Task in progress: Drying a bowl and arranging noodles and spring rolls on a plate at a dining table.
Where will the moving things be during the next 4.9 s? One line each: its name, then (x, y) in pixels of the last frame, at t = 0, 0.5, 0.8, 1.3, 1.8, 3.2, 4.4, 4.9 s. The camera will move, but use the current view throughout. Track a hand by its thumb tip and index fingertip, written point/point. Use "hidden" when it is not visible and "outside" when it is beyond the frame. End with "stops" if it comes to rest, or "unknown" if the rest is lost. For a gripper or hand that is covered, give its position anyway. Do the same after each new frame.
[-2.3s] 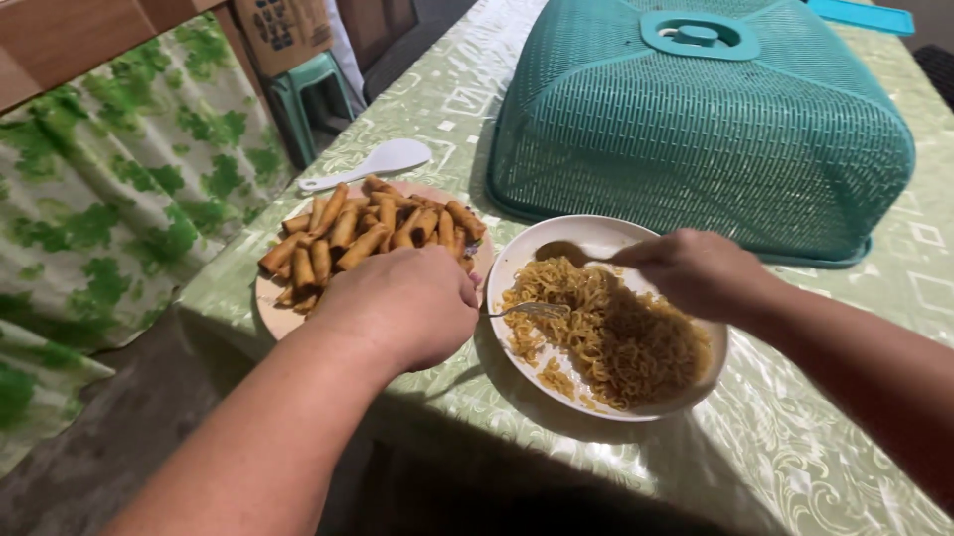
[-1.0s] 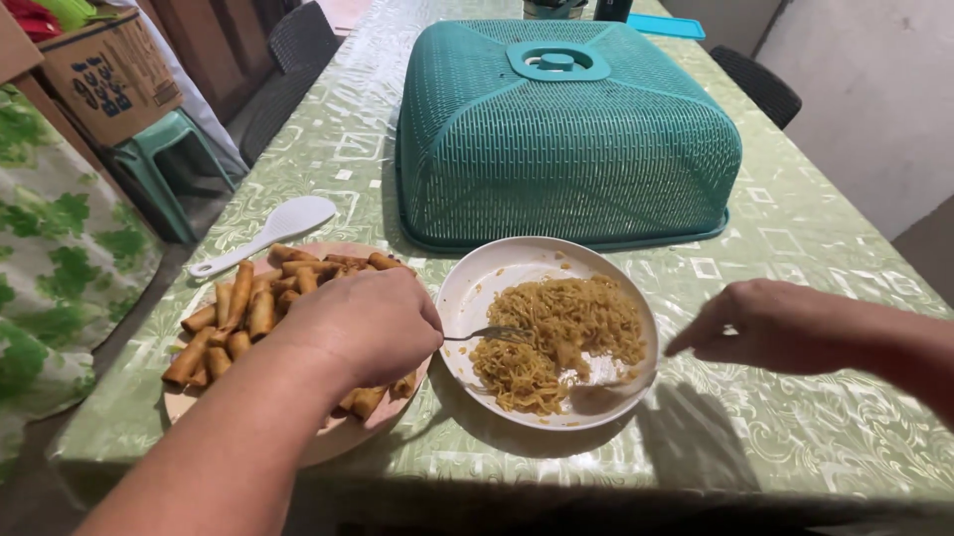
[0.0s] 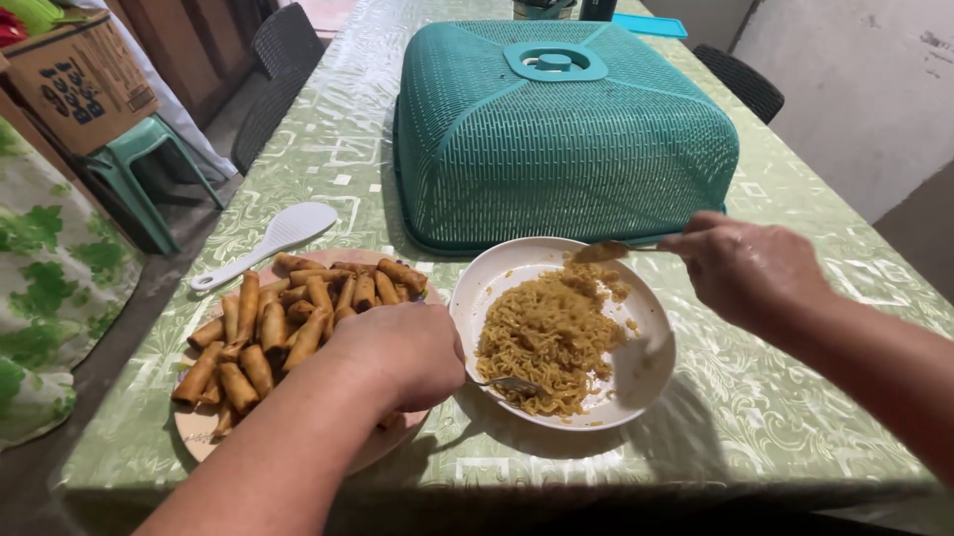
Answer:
teal mesh food cover: (560, 137) (560, 137) (560, 137) (560, 137) (560, 137) (560, 137) (560, 137) (640, 69)
metal fork: (477, 383) (477, 353) (472, 351) (462, 347) (464, 332) (504, 295) (599, 213) (599, 213)
gold metal spoon: (644, 249) (599, 313) (589, 304) (560, 291) (573, 300) (624, 280) (732, 171) (732, 171)
left hand: (430, 375)/(444, 379) (448, 348)/(461, 350) (448, 335)/(463, 328) (429, 347)/(444, 341) (425, 336)/(433, 328) (441, 336)/(464, 321) (532, 206)/(523, 210) (463, 181)/(446, 196)
right hand: (677, 251)/(659, 254) (626, 333)/(607, 315) (631, 329)/(606, 321) (596, 307)/(559, 294) (601, 298)/(574, 298) (649, 301)/(614, 287) (675, 179)/(665, 202) (726, 157)/(715, 157)

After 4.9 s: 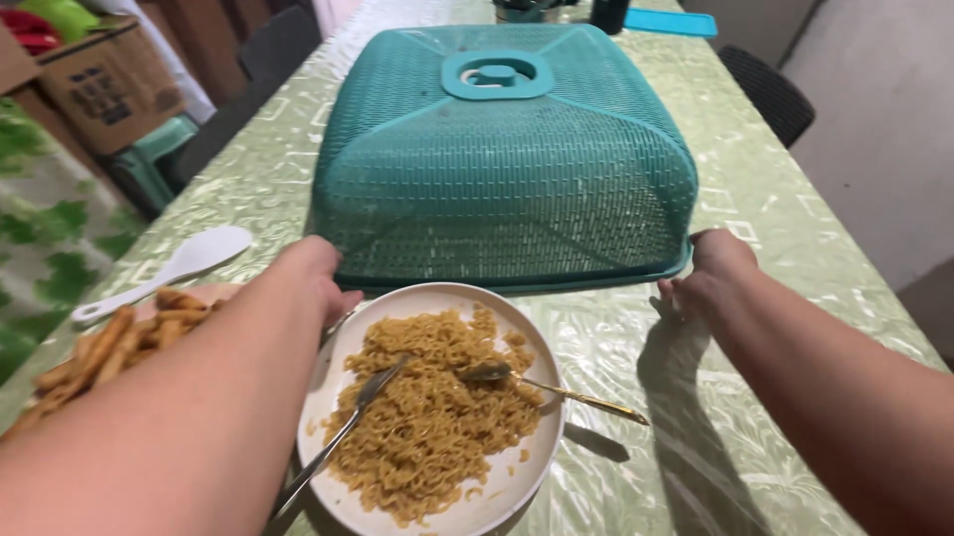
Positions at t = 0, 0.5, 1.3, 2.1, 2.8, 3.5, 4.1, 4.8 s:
teal mesh food cover: (504, 156) (516, 162) (521, 124) (462, 60) (259, 51) outside outside outside
white plate of noodles: (429, 412) (429, 412) (429, 412) (429, 412) (454, 372) (477, 278) (463, 222) (463, 222)
pink plate of spring rolls: (134, 380) (134, 380) (134, 380) (134, 380) (134, 380) (134, 380) (134, 380) (292, 356)
left hand: (338, 257)/(328, 268) (336, 261)/(342, 259) (300, 192)/(347, 166) (265, 157)/(277, 99) (128, 225)/(141, 172) (0, 232)/outside outside outside
right hand: (693, 239)/(681, 236) (713, 251)/(707, 261) (714, 212)/(676, 223) (512, 148)/(479, 163) (521, 283)/(517, 284) (573, 262)/(572, 276) (466, 249)/(472, 242) (393, 333)/(392, 336)

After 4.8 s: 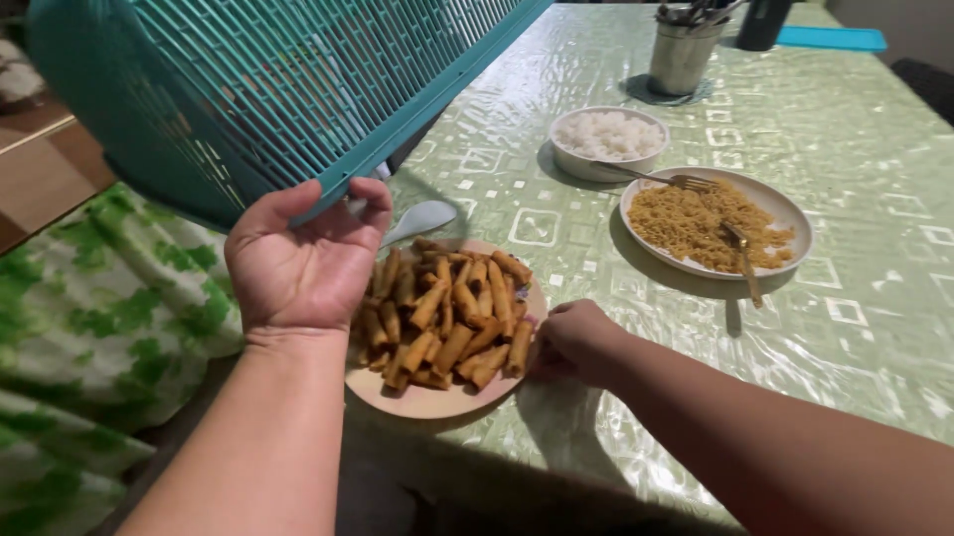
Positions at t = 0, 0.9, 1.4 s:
teal mesh food cover: (268, 86) (304, 81) (342, 62)
pink plate of spring rolls: (443, 328) (519, 240) (552, 225)
left hand: (310, 189)/(309, 156) (320, 183)/(310, 151) (335, 194)/(326, 165)
right hand: (536, 331)/(533, 333) (596, 268)/(591, 280) (575, 127)/(536, 160)

